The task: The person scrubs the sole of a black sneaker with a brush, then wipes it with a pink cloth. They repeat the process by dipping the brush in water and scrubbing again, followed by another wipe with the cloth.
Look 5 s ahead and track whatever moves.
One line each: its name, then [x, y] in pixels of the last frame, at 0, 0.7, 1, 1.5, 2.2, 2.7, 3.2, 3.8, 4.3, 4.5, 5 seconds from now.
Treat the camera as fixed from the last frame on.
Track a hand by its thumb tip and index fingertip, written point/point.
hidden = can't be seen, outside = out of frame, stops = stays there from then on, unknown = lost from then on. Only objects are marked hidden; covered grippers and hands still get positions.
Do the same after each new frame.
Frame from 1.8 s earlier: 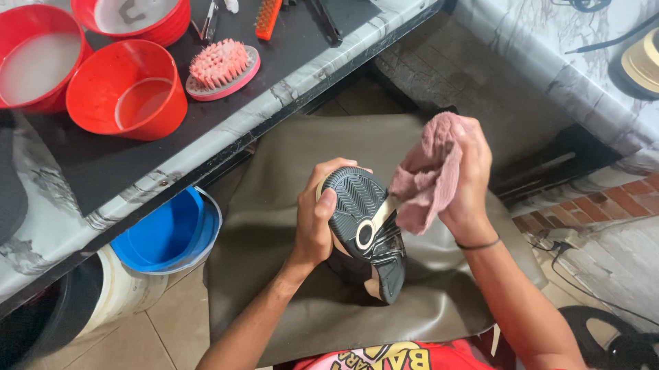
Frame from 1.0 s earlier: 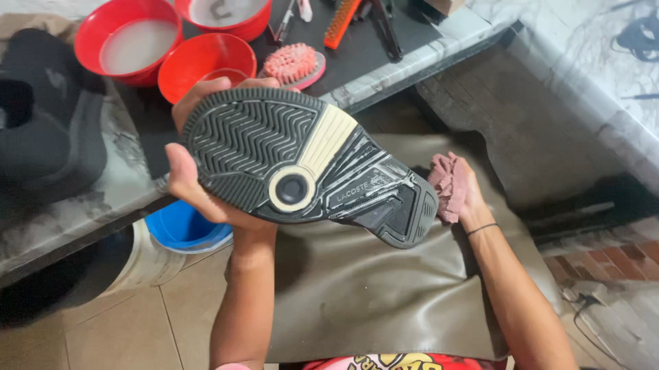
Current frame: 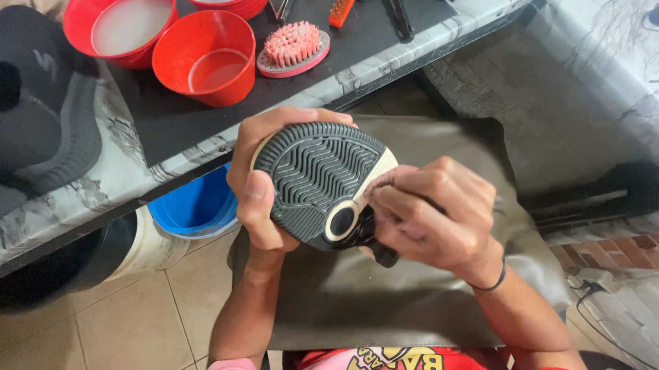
left hand: [261, 181]/[311, 128] [302, 184]/[328, 125] [307, 180]/[338, 125] [268, 158]/[305, 108] [276, 177]/[315, 118] [211, 172]/[259, 111] [143, 166]/[198, 107] [216, 207]/[272, 139] [255, 194]/[300, 136] [255, 190]/[301, 133] [253, 205]/[291, 139]
right hand: [382, 198]/[379, 193] [365, 206]/[357, 212] [364, 218]/[356, 214] [378, 196]/[376, 189] [363, 204]/[359, 200] [438, 160]/[438, 143] [494, 156]/[484, 160] [388, 191]/[385, 195] [401, 190]/[392, 193] [382, 211]/[378, 212] [425, 182]/[402, 183]

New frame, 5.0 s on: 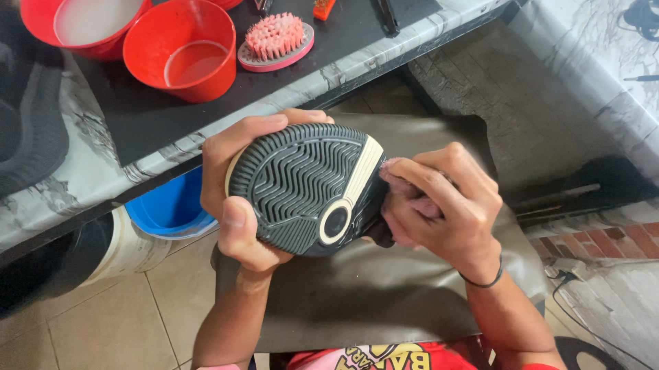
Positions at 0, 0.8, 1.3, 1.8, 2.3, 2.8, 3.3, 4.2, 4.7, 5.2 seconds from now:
left hand: [235, 210]/[275, 138] [239, 201]/[279, 133] [254, 199]/[291, 133] [247, 198]/[287, 130] [262, 197]/[298, 132] [256, 189]/[292, 127] [256, 189]/[286, 123] [72, 195]/[137, 112] [100, 177]/[169, 108] [91, 181]/[163, 109]
right hand: [413, 180]/[390, 182] [402, 190]/[384, 189] [383, 211]/[370, 211] [400, 198]/[382, 196] [419, 195]/[397, 182] [401, 192]/[386, 186] [412, 179]/[392, 171] [422, 219]/[415, 202] [446, 277]/[421, 259] [471, 242]/[464, 235]

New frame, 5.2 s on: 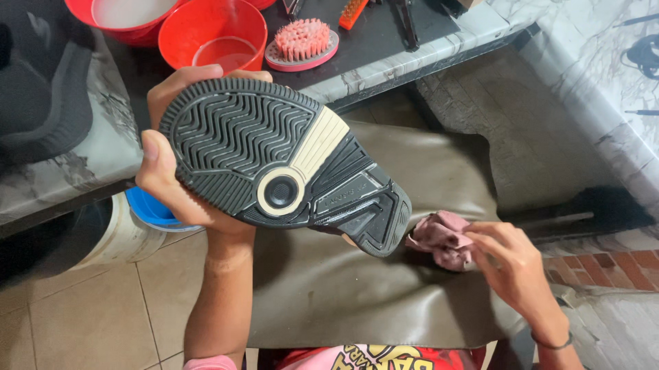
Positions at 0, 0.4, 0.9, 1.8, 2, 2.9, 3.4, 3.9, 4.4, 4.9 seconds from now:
left hand: [149, 142]/[215, 86] [167, 145]/[232, 92] [186, 152]/[244, 99] [191, 155]/[248, 103] [218, 154]/[274, 103] [288, 186]/[324, 128] [392, 161]/[426, 170] [331, 152]/[375, 167] [317, 161]/[357, 177] [310, 162]/[348, 175]
right hand: [473, 253]/[467, 246] [496, 236]/[492, 229] [401, 189]/[394, 184] [403, 203]/[406, 202] [405, 199]/[410, 197] [511, 161]/[460, 208] [435, 159]/[395, 153] [449, 270]/[446, 267] [431, 47]/[434, 28] outside

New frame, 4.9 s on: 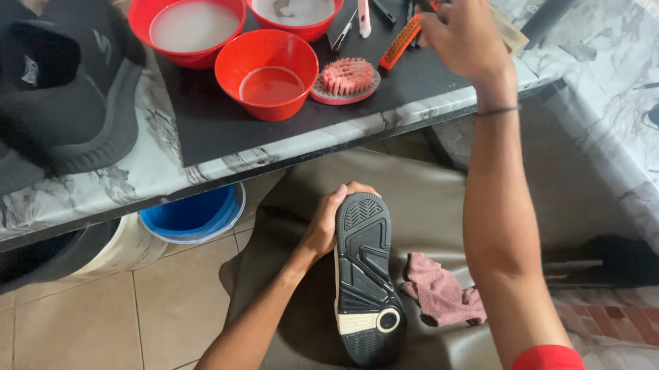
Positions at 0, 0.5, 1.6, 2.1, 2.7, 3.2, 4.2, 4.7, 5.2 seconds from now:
small black-handled brush: hidden outside [221, 16] [290, 74] [309, 48] [435, 207] [443, 237] [423, 243] [407, 262]
left hand: [342, 192]/[377, 208] [343, 192]/[374, 206] [343, 193]/[375, 209] [347, 193]/[375, 204] [345, 191]/[374, 205] [360, 198]/[390, 213] [369, 197]/[398, 204] [372, 198]/[401, 206] [374, 200]/[402, 209]
right hand: [420, 20]/[434, 37] outside/[358, 2] [248, 12]/[240, 4] [318, 73]/[309, 71] [342, 52]/[335, 45] [463, 213]/[443, 213] [416, 234]/[443, 252] [392, 257]/[416, 270] [381, 278]/[402, 286]

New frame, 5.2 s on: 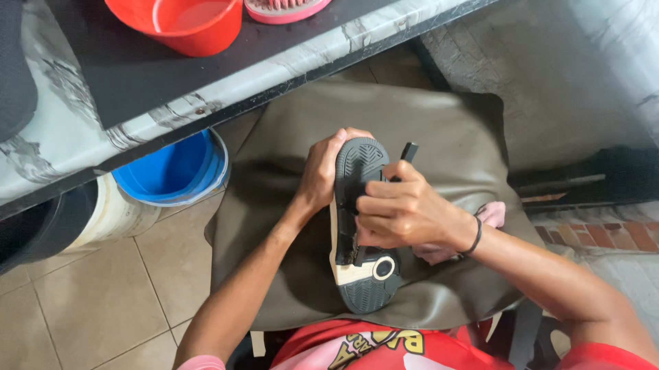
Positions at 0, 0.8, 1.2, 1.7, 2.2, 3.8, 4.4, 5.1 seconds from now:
small black-handled brush: [383, 203] [397, 157] [365, 200] [384, 161] [403, 133] hidden hidden hidden
small metal pick tool: hidden hidden hidden hidden hidden outside outside [443, 157]
left hand: [344, 137]/[378, 144] [345, 134]/[382, 142] [343, 135]/[380, 146] [345, 135]/[385, 145] [342, 132]/[380, 152] [312, 133]/[351, 143] [311, 134]/[351, 143] [330, 132]/[369, 138]
right hand: [354, 224]/[379, 230] [364, 181]/[395, 184] [345, 242]/[367, 235] [350, 208]/[374, 199] [372, 149]/[394, 168] outside outside [457, 178]/[439, 155]

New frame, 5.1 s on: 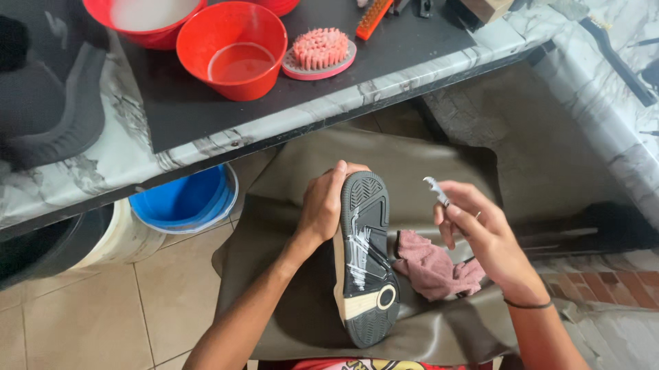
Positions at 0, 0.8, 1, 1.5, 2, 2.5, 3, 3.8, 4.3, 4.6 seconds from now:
small metal pick tool: [440, 195] [403, 245] [395, 242] [408, 238] [406, 244] [442, 229] [390, 229] [429, 215] [449, 207] [433, 212]
left hand: [341, 168]/[374, 175] [367, 171]/[382, 181] [366, 171]/[379, 180] [375, 175]/[385, 183] [380, 176]/[389, 185] [366, 174]/[395, 192] [365, 173]/[394, 190] [370, 181]/[396, 194] [366, 178]/[392, 190] [371, 178]/[398, 193]
right hand: [452, 214]/[436, 194] [410, 254]/[407, 246] [403, 260]/[398, 247] [430, 255]/[418, 243] [418, 273]/[411, 255] [463, 246]/[448, 235] [406, 254]/[399, 236] [432, 227]/[426, 232] [467, 219]/[458, 213] [462, 219]/[441, 220]

